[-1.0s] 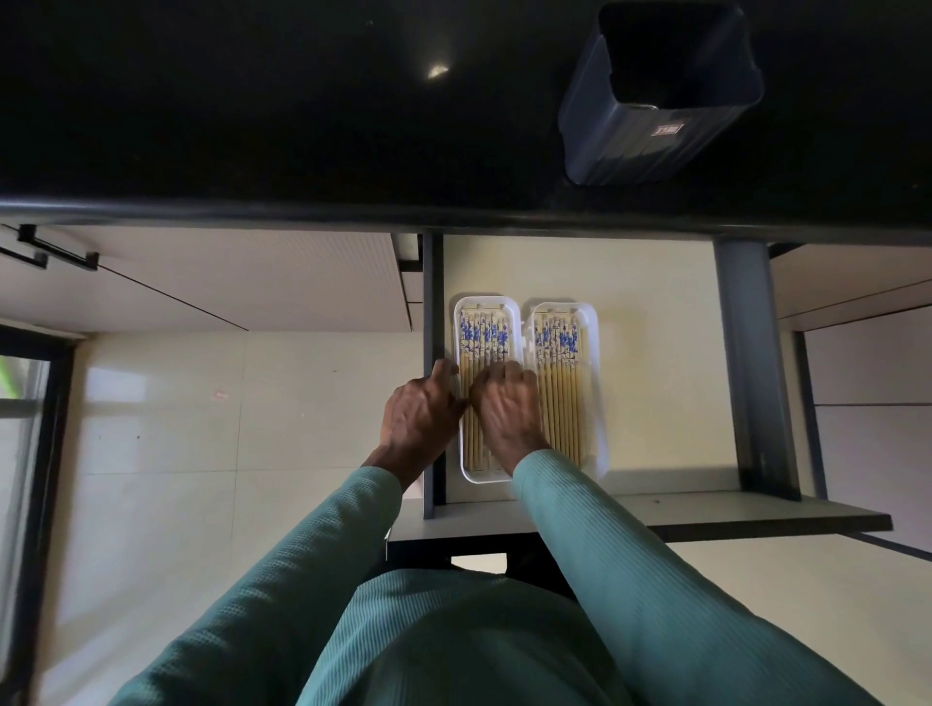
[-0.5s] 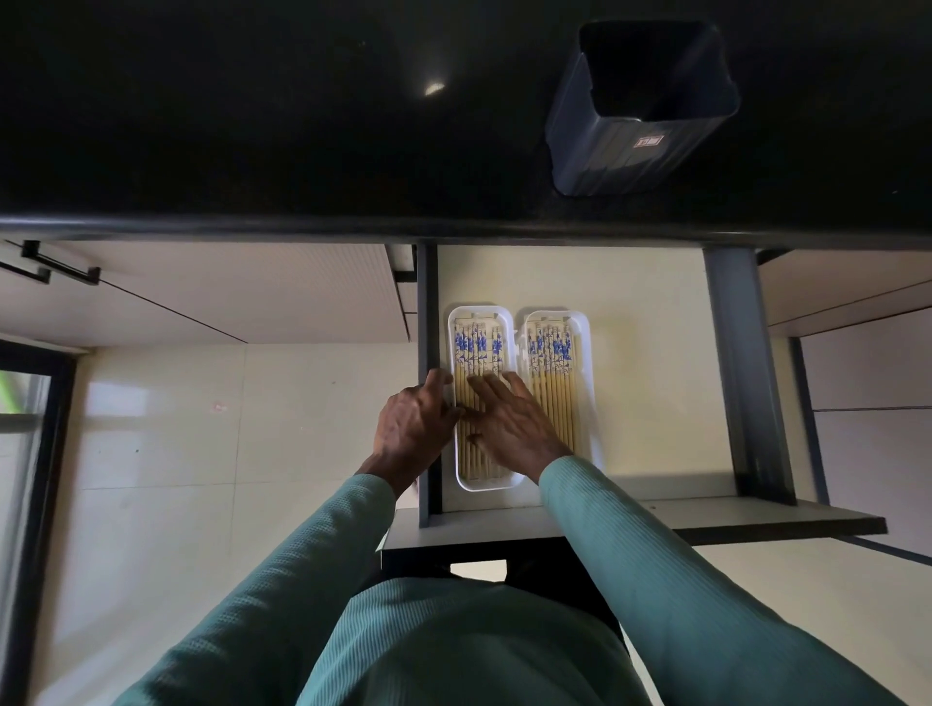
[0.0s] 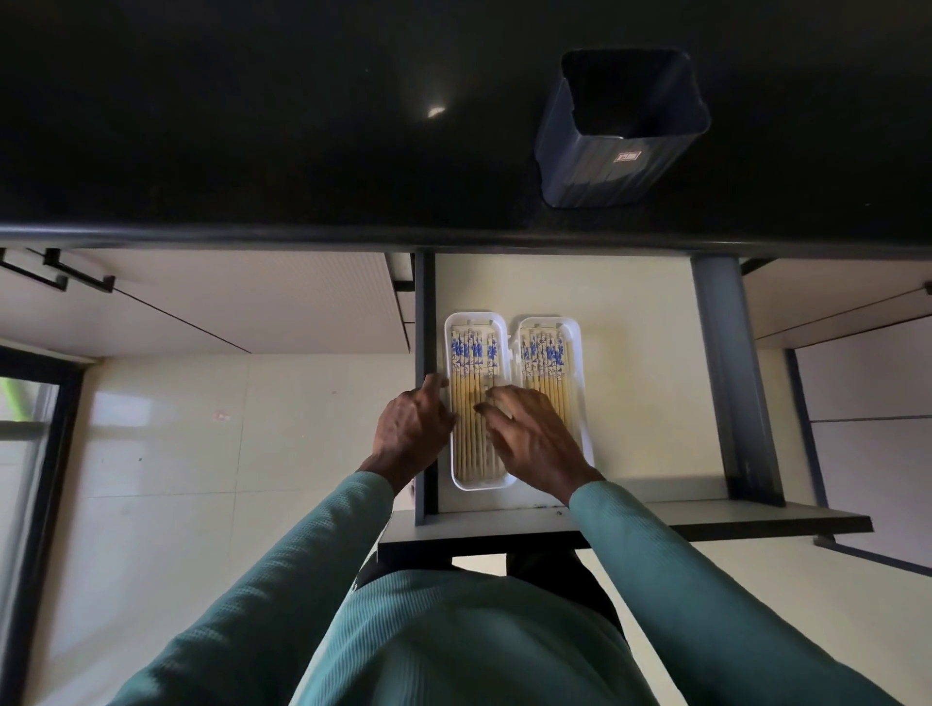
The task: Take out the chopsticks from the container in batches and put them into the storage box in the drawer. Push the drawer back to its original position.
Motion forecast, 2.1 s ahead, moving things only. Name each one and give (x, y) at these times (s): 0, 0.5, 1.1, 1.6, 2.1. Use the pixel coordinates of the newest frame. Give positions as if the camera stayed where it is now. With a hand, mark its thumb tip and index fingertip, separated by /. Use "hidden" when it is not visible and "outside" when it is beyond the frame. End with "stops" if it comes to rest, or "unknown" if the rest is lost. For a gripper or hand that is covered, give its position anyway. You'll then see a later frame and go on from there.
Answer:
kitchen drawer with dark sides: (582, 400) (582, 400) (596, 386) (580, 319) (570, 277)
left hand: (454, 405)/(441, 383) (585, 495)/(553, 422) (597, 525)/(565, 477) (578, 367)/(539, 289) (554, 252)/(522, 184)
right hand: (497, 432)/(489, 408) (580, 464)/(582, 429) (642, 523)/(643, 488) (623, 365)/(673, 302) (633, 264)/(673, 191)

